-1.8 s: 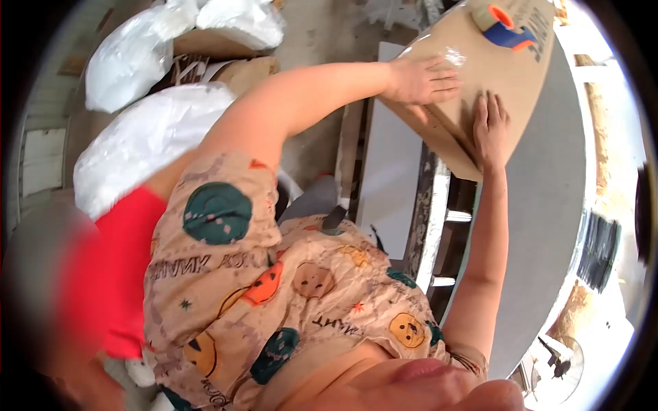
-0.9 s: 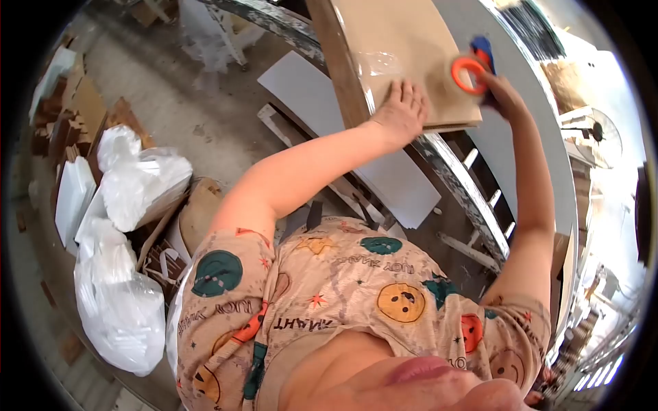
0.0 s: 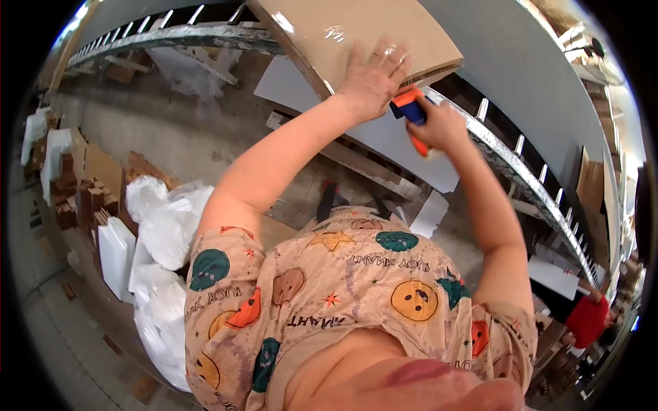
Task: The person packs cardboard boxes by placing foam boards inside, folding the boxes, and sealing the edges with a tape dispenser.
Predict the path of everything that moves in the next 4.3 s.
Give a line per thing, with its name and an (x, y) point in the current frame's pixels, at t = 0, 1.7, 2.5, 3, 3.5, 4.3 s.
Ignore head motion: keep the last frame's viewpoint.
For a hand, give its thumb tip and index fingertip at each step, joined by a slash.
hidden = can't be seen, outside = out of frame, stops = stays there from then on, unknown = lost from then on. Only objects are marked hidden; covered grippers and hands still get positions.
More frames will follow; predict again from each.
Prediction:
long GARVEE cardboard box: (350, 31) outside outside outside outside (229, 9)
blue and orange tape dispenser: (414, 118) (236, 118) (424, 56) (375, 90) (217, 136) (213, 111)
left hand: (391, 95)/(401, 56) (343, 92)/(352, 74) (391, 5)/(376, 4) outside (318, 65)/(324, 54) (170, 70)/(169, 66)
right hand: (413, 128)/(422, 105) (233, 94)/(255, 88) (444, 40)/(430, 43) (393, 66)/(380, 59) (208, 131)/(229, 115) (188, 96)/(201, 85)

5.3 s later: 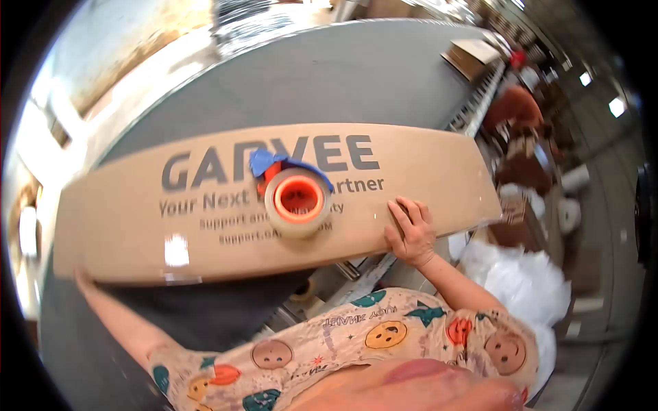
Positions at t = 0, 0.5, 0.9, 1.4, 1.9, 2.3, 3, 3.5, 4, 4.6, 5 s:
long GARVEE cardboard box: (267, 200) (285, 179) (273, 219) (240, 305) (207, 372) (249, 391) (289, 388) (274, 386) (251, 402) (227, 383) (223, 390)
blue and orange tape dispenser: (294, 193) (294, 193) (294, 193) (257, 155) (215, 318) (215, 318) (215, 318) (215, 318) (215, 318) (188, 319) (248, 353)
left hand: (77, 263)/(81, 262) (87, 328)/(95, 323) outside (204, 409)/outside (163, 394)/(157, 378) outside/(196, 402) outside outside outside outside outside
right hand: (391, 229)/(394, 206) (394, 163)/(390, 154) (360, 61)/(362, 58) (274, 155)/(266, 148) outside outside outside outside outside (194, 338)/(181, 325) (251, 382)/(266, 373)

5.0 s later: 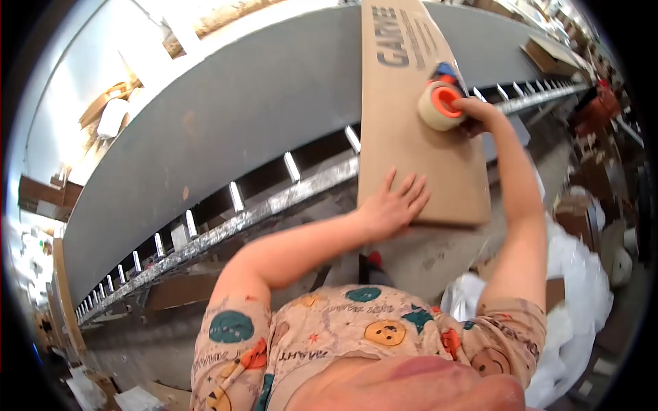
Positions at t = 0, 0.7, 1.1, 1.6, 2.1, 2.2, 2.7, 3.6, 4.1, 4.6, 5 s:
long GARVEE cardboard box: (413, 118) (418, 132) (417, 150) (389, 132) (380, 147) (401, 153) (391, 112) (348, 120) (332, 125) (339, 118) (389, 140)
blue and orange tape dispenser: (443, 101) (446, 166) (408, 272) (497, 260) (468, 271) (489, 256) (361, 272) (509, 219) (478, 261) (302, 303) (343, 294)
left hand: (407, 229)/(428, 191) (396, 226)/(402, 201) (393, 237)/(419, 206) (331, 183)/(317, 168) (362, 207)/(369, 201) (396, 212)/(391, 194) (441, 262)/(454, 213) (514, 196)/(505, 193) (503, 191)/(497, 190) (449, 299)/(450, 292) (374, 279)/(388, 289)
right hand: (451, 105)/(457, 112) (438, 162)/(448, 154) (390, 282)/(414, 265) (514, 258)/(497, 249) (492, 273)/(484, 269) (512, 260)/(504, 250) (375, 278)/(386, 263) (529, 214)/(518, 211) (496, 257)/(488, 239) (309, 312)/(328, 293) (351, 294)/(357, 279)

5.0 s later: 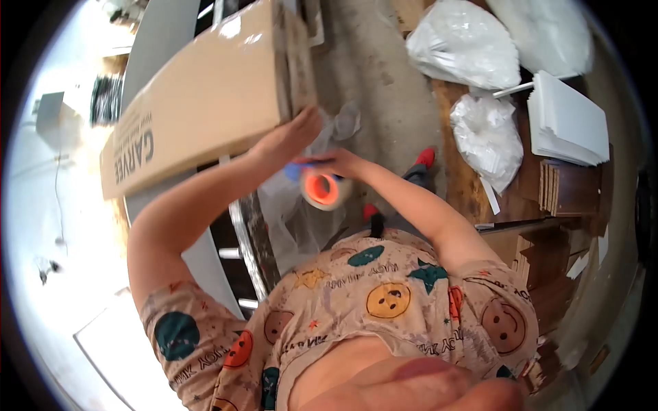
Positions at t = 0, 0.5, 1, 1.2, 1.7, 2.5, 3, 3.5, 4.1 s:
long GARVEE cardboard box: (206, 103) (189, 130) (148, 143) stops
blue and orange tape dispenser: (322, 184) (471, 118) (434, 32) outside outside (297, 19) outside outside hidden
white foam board: outside outside outside outside outside (276, 15) outside hidden hidden
left hand: (295, 142)/(317, 126) (284, 4)/(268, 17) outside outside (288, 35)/(287, 41) (267, 49)/(264, 62) outside outside outside
right hand: (312, 174)/(303, 162) (479, 103)/(468, 106) (443, 26)/(429, 29) outside outside (298, 17)/(300, 22) outside outside unknown

